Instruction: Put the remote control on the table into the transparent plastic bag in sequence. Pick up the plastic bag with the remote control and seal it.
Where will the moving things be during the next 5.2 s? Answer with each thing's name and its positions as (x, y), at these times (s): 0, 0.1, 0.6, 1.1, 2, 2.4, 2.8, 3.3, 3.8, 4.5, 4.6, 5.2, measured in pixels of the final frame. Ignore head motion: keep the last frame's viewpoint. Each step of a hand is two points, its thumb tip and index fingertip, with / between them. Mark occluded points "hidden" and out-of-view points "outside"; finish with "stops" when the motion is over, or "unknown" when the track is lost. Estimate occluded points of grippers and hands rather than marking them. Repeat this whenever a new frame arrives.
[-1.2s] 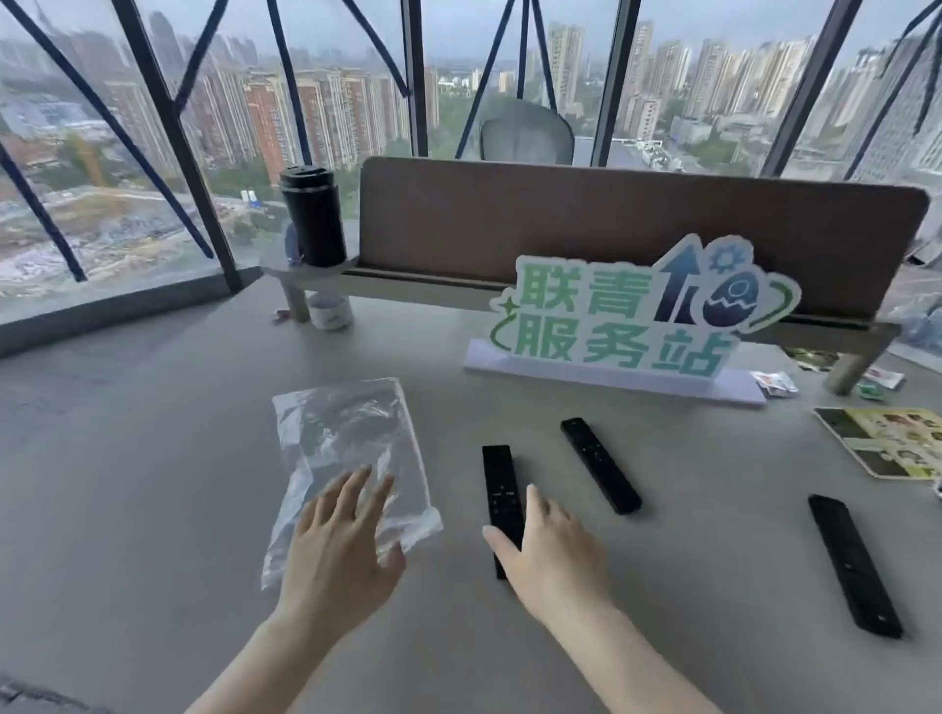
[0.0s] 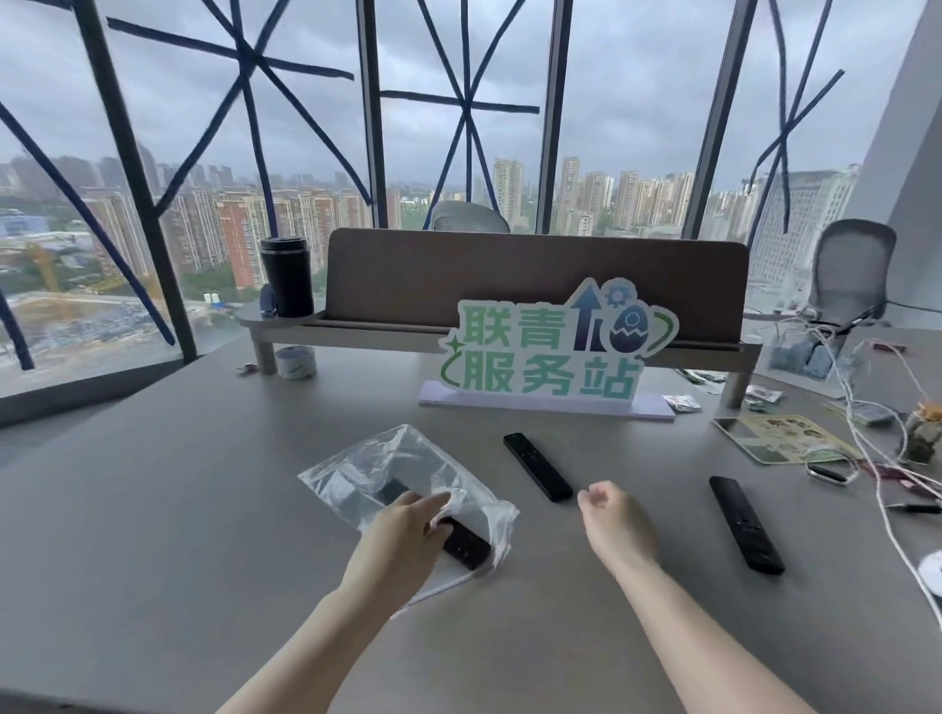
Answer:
transparent plastic zip bag: (412, 508) (413, 502) (423, 490) (478, 515) (470, 518) (459, 532) (461, 535) (528, 539) (597, 558) (619, 542) (617, 544) (602, 538)
black remote with square ends: (434, 526) (434, 526) (434, 526) (434, 526) (434, 526) (434, 526) (464, 539) (479, 584) (550, 606) (552, 580) (551, 581) (542, 578)
slim black remote: (537, 467) (537, 467) (619, 492) (533, 540) (533, 540) (533, 540) (507, 542) (550, 644) (631, 666) (637, 652) (635, 653) (624, 644)
black remote with rounded ends: (746, 524) (746, 524) (746, 524) (746, 524) (586, 604) (500, 574) (427, 548) (441, 597) (519, 627) (525, 588) (523, 590) (516, 589)
left hand: (446, 521)/(452, 489) (436, 544)/(445, 501) (483, 484)/(491, 474) (523, 490)/(530, 480) (498, 513)/(505, 500) (464, 535)/(478, 523) (389, 585)/(420, 542) (437, 377)/(435, 352) (457, 394)/(456, 409) (542, 374)/(544, 387) (541, 373)/(543, 386) (532, 363)/(532, 382)
right hand: (590, 494)/(586, 500) (567, 472)/(586, 478) (646, 517)/(654, 547) (663, 545)/(660, 579) (628, 601)/(654, 636) (559, 568)/(566, 557) (562, 544)/(545, 546) (626, 348)/(612, 364) (696, 366)/(727, 408) (556, 374)/(562, 382) (557, 372)/(564, 386) (544, 362)/(549, 380)

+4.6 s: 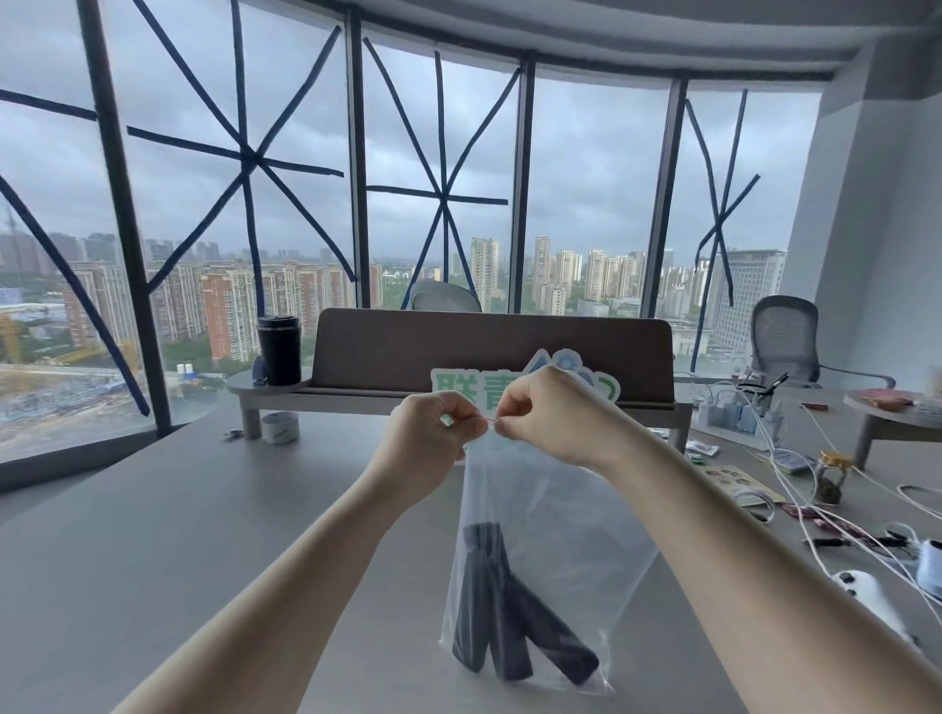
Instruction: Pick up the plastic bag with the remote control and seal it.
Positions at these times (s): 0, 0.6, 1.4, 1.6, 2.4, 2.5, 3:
transparent plastic zip bag: (542, 552) (530, 548) (476, 520) (461, 514) (364, 503) (343, 468) (307, 469)
black remote with square ends: (503, 607) (494, 600) (440, 573) (426, 569) (334, 540) (314, 501) hidden
slim black remote: (549, 629) (540, 621) (482, 597) (468, 588) (377, 564) (355, 524) hidden
black remote with rounded ends: (473, 598) (466, 596) (411, 573) (396, 568) (310, 549) (295, 511) hidden
left hand: (483, 422)/(482, 431) (476, 415)/(475, 429) (405, 403)/(409, 410) (385, 397)/(389, 407) (290, 393)/(296, 396) (272, 373)/(276, 374) (240, 461)/(246, 463)
right hand: (494, 421)/(499, 432) (484, 414)/(488, 427) (542, 420)/(549, 438) (542, 421)/(549, 437) (427, 381)/(447, 397) (401, 360)/(414, 376) (340, 478)/(352, 488)

